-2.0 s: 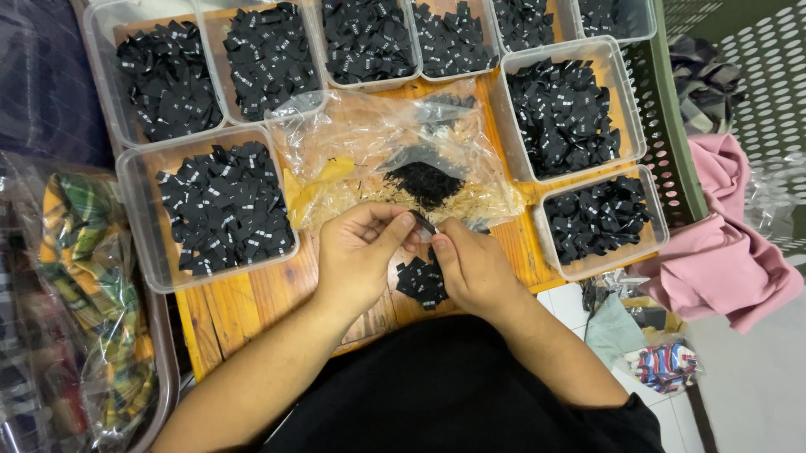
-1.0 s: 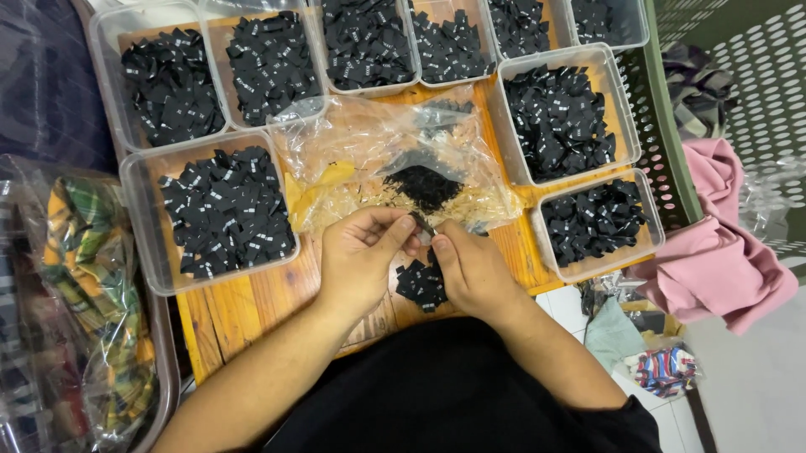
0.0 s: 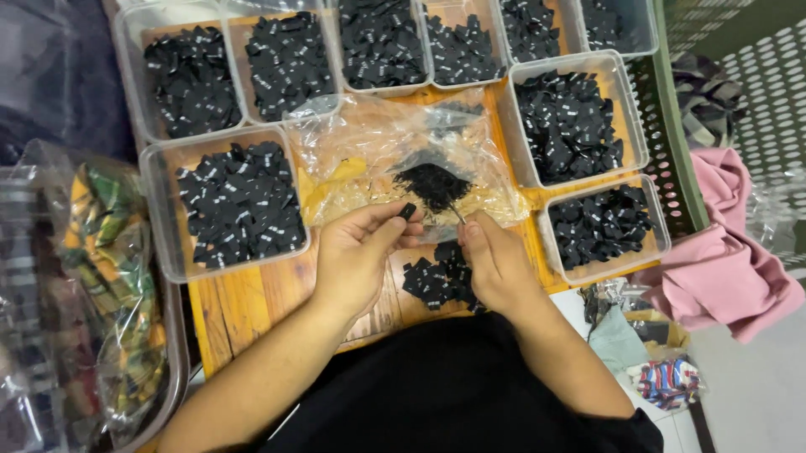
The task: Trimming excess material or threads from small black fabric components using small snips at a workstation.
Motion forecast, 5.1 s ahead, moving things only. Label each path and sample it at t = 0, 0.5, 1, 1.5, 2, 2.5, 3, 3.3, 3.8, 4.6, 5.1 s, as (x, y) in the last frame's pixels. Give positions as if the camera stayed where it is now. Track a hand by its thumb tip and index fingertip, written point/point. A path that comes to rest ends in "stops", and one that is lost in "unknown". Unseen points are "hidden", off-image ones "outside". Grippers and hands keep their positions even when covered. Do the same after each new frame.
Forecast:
pink-handled thread snips: (461, 220) (470, 224) (473, 222) (471, 230) (475, 226) (459, 229) (451, 233) stops
small black fabric label: (407, 211) (263, 203) hidden hidden hidden hidden hidden hidden hidden hidden hidden
small black fabric label: hidden hidden hidden hidden (435, 239) (443, 214) stops
left hand: (401, 222)/(408, 204) (269, 208)/(265, 194) (420, 271)/(422, 267) (418, 275)/(411, 265) (430, 250)/(431, 236) (439, 214)/(445, 207) (438, 221)/(440, 217) stops
right hand: (476, 223)/(459, 245) (481, 226)/(466, 249) (487, 227)/(470, 246) (484, 232)/(466, 251) (491, 228)/(470, 249) (475, 233)/(458, 244) (463, 236)/(452, 243) stops

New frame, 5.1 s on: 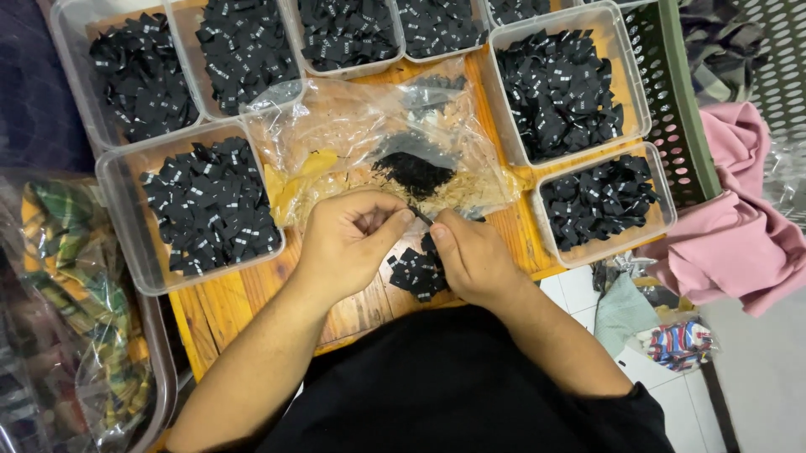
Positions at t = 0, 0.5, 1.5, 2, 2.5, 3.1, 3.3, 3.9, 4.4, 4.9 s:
pink-handled thread snips: (428, 221) (446, 213) (463, 220) (462, 215) (462, 212) (452, 217) (433, 220) (425, 218) stops
left hand: (408, 219)/(413, 217) (403, 210)/(408, 195) (406, 209)/(397, 199) (410, 216)/(407, 191) (424, 228)/(423, 201) (409, 212)/(415, 205) (403, 210)/(409, 204) stops
right hand: (442, 224)/(437, 244) (465, 212)/(448, 246) (427, 222)/(425, 211) (435, 217)/(432, 218) (434, 220)/(434, 218) (460, 220)/(433, 223) (445, 228)/(433, 237) (433, 220)/(422, 228) (435, 221)/(423, 230) (435, 221)/(427, 238)

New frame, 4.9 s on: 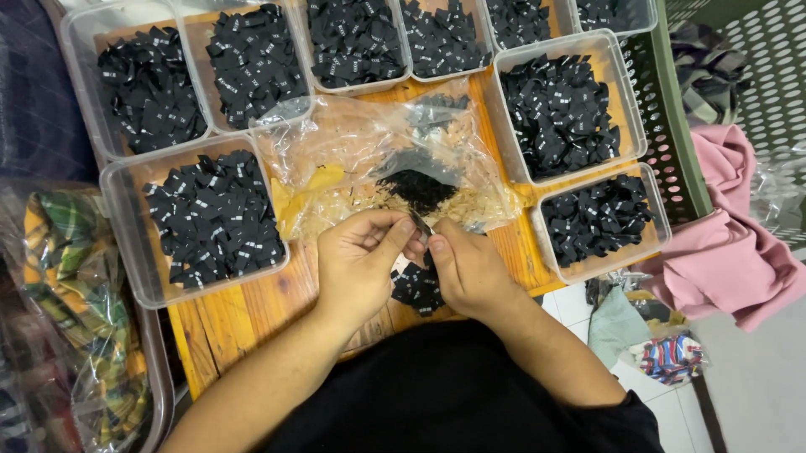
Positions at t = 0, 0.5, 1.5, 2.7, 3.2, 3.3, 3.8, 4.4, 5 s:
pink-handled thread snips: (427, 232) (427, 227) (453, 231) (465, 236) (465, 242) (465, 239) (452, 262) (458, 248) (461, 244)
small black fabric label: (417, 219) (418, 219) (355, 230) hidden hidden hidden hidden hidden hidden
small black fabric label: hidden hidden hidden hidden hidden hidden hidden (423, 254) (423, 237)
left hand: (409, 222)/(412, 219) (407, 216)/(410, 213) (353, 243)/(358, 220) (385, 285)/(386, 285) (388, 283)/(383, 289) (390, 282)/(384, 287) (387, 279)/(384, 276) (415, 262)/(424, 249) (417, 242)/(426, 234)
right hand: (441, 236)/(432, 252) (439, 227)/(435, 251) (449, 238)/(443, 206) (433, 241)/(447, 195) (439, 245)/(448, 208) (440, 247)/(448, 212) (419, 272)/(423, 243) (426, 258)/(430, 245) (475, 244)/(441, 256)

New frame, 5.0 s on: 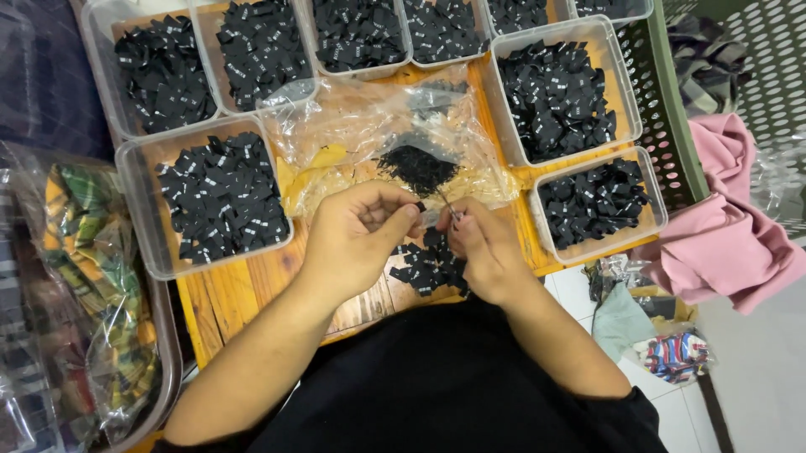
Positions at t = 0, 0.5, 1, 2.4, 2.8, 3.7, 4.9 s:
pink-handled thread snips: (457, 216) (435, 219) (435, 218) (427, 209) (446, 205) (464, 214) (467, 213)
right hand: (469, 215)/(438, 229) (443, 224)/(434, 233) (446, 224)/(434, 232) (439, 215)/(435, 236) (459, 204)/(446, 228) (427, 217)/(432, 195) (437, 220)/(435, 211)

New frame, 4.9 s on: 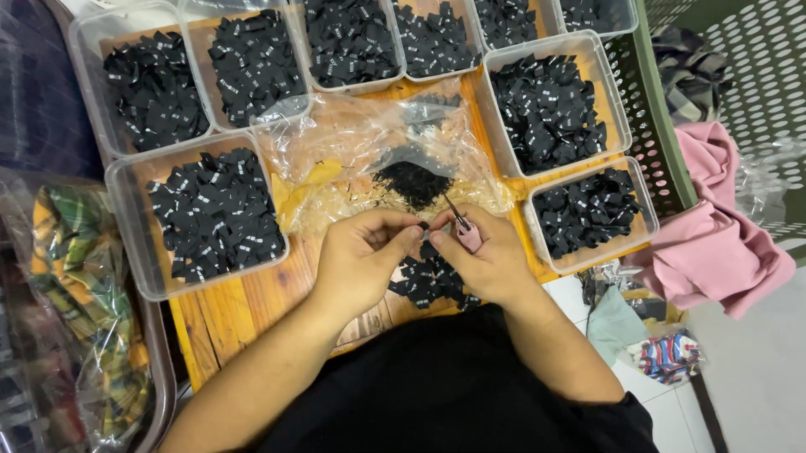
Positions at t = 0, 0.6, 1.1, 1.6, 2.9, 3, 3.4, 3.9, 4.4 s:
pink-handled thread snips: (463, 226) (443, 226) (430, 232) (427, 230) (447, 213) (450, 213) (448, 218) stops
small black fabric label: (423, 226) (414, 221) (415, 222) (415, 221) (408, 211) (403, 212) (309, 215) hidden hidden
left hand: (418, 230)/(424, 217) (411, 221)/(412, 211) (409, 226)/(413, 214) (409, 222)/(411, 214) (398, 214)/(406, 205) (391, 213)/(403, 203) (313, 231)/(298, 203) (341, 245)/(347, 252) (393, 272)/(392, 273)
right hand: (434, 234)/(432, 225) (456, 230)/(437, 240) (441, 235)/(433, 241) (437, 235)/(430, 241) (459, 213)/(448, 239) (464, 214)/(450, 239) (449, 224)/(449, 222) (435, 227)/(450, 222) (435, 229)/(447, 225)

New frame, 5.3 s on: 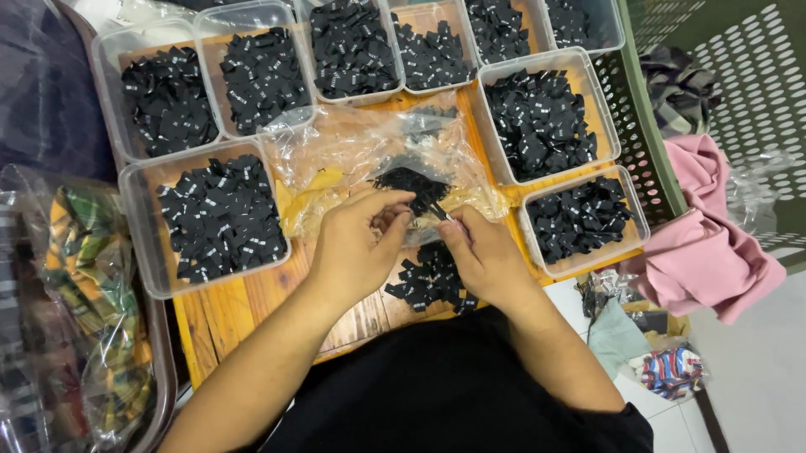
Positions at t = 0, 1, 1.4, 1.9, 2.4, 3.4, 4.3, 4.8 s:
pink-handled thread snips: (447, 218) (434, 214) (433, 213) (433, 217) (441, 214) (432, 216) stops
left hand: (403, 217)/(413, 199) (413, 205)/(420, 204) (412, 203)/(420, 203) (411, 201)/(417, 203) (407, 196)/(415, 197) (411, 207)/(418, 208) stops

